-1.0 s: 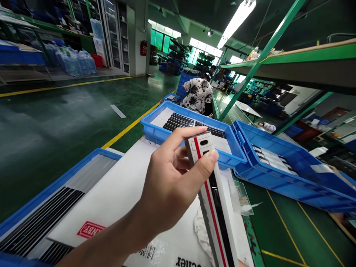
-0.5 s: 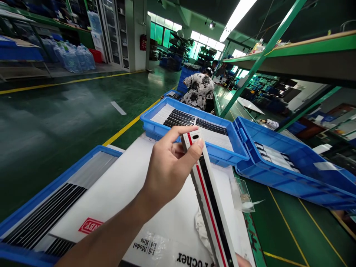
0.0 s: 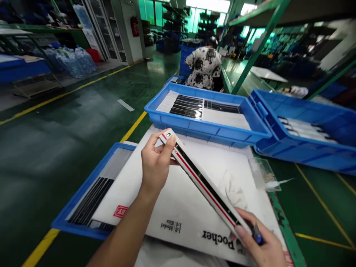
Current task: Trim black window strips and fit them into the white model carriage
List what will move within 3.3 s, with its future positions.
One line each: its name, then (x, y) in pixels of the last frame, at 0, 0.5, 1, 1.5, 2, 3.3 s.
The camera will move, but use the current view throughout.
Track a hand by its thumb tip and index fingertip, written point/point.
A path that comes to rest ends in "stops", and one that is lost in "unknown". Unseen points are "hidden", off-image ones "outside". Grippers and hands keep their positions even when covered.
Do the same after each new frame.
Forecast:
white model train carriage with red stripe: (202, 183) (186, 177) (182, 177) (181, 183) (173, 187) (167, 187)
blue craft knife: (254, 231) (232, 204) (194, 184) (181, 171) (179, 162) (253, 164)
black window strip: (204, 181) (188, 175) (177, 171) (180, 177) (174, 182) (231, 157)
left hand: (177, 135)/(172, 133) (162, 148)/(157, 150) (169, 152)/(156, 145) (160, 149)/(156, 148) (150, 154)/(154, 147) (156, 155)/(156, 147)
right hand: (234, 223)/(230, 211) (217, 200)/(215, 193) (188, 182)/(187, 181) (177, 172)/(180, 174) (172, 167)/(174, 173) (233, 143)/(240, 149)

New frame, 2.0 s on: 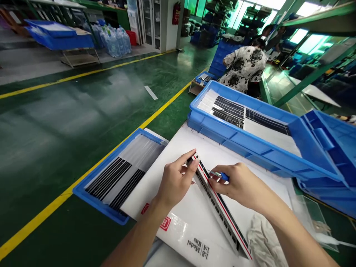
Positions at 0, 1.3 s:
blue craft knife: (224, 177) outside
black window strip: (221, 200) (347, 212)
right hand: (215, 180)/(216, 186) outside

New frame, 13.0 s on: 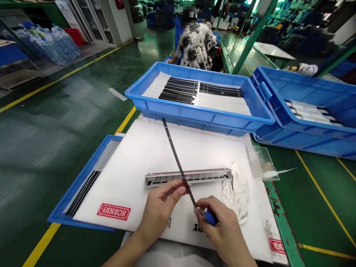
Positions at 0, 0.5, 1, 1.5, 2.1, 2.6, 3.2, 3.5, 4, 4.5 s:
white model train carriage with red stripe: (189, 177) (182, 173) (186, 181) (185, 173) (186, 163) (185, 171) (185, 171) (183, 171) (189, 169) (191, 168)
blue craft knife: (210, 217) (210, 164) (204, 170) (207, 170) (210, 153) (226, 152) (225, 149) stops
black window strip: (179, 163) (158, 169) (134, 183) (139, 182) (159, 177) (179, 162) (177, 164) (178, 169) (187, 166) (193, 166)
left hand: (184, 187)/(187, 181) (157, 178)/(164, 178) (128, 202)/(141, 203) (136, 194)/(143, 193) (152, 185)/(156, 189) (173, 168)/(175, 172) (168, 168)/(172, 174) (165, 170)/(167, 176) (194, 168)/(195, 167) (196, 167)/(194, 166)
right hand: (198, 210)/(196, 211) (203, 171)/(199, 164) (207, 178)/(203, 178) (204, 175)/(195, 173) (204, 158)/(207, 158) (215, 157)/(217, 157) (218, 153)/(213, 140) (216, 163)/(214, 161) (214, 166)/(211, 166) (221, 157)/(216, 156)

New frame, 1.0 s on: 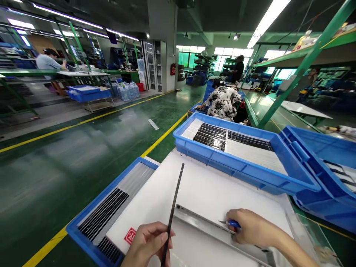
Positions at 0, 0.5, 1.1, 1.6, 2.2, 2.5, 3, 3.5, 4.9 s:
white model train carriage with red stripe: (217, 231) (217, 219) (218, 207) (219, 216) (219, 216) (215, 216) (220, 216) (221, 216) (208, 213)
blue craft knife: (234, 225) (238, 226) (241, 205) (262, 210) (261, 204) stops
black window strip: (173, 211) (180, 212) (196, 213) (214, 204) (210, 205) (211, 212) (218, 212) (224, 213) (212, 209)
left hand: (170, 230)/(174, 237) (179, 223)/(180, 226) (192, 220)/(191, 226) (209, 208)/(209, 214) (203, 206)/(205, 214) (201, 208)/(201, 215) (226, 217)/(227, 215) (228, 215)/(225, 214) (221, 214)/(222, 212)
right hand: (240, 237)/(235, 234) (237, 231)/(225, 223) (236, 207)/(239, 209) (249, 211)/(251, 211) (255, 207)/(249, 190) (254, 219)/(250, 216) (251, 223)/(246, 221) (258, 214)/(250, 210) (245, 218)/(243, 222)

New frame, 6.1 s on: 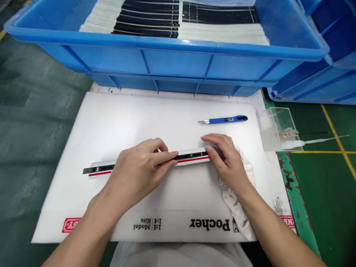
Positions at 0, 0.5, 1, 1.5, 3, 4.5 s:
white model train carriage with red stripe: (156, 161) (158, 161) (151, 165) (158, 161) (157, 159) (165, 164)
black window strip: (150, 162) (159, 160) (150, 164) (159, 160) (158, 157) (163, 162)
left hand: (172, 159)/(178, 156) (178, 162)/(181, 156) (193, 178)/(197, 159) (199, 183)/(185, 147) (188, 188)/(180, 148) (140, 186)/(111, 155)
right hand: (207, 147)/(201, 140) (209, 147)/(199, 144) (208, 150)/(198, 145) (210, 153)/(201, 148) (209, 153)/(202, 146) (209, 158)/(205, 150)

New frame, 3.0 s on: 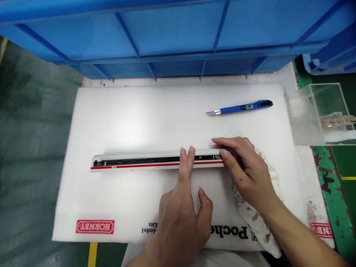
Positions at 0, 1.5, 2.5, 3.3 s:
white model train carriage with red stripe: (160, 160) (168, 167) stops
black window strip: (159, 159) (166, 164) (161, 169) (164, 167)
left hand: (198, 193)/(185, 150) (144, 190)/(105, 161) (152, 190)/(119, 161) (123, 189)/(85, 165)

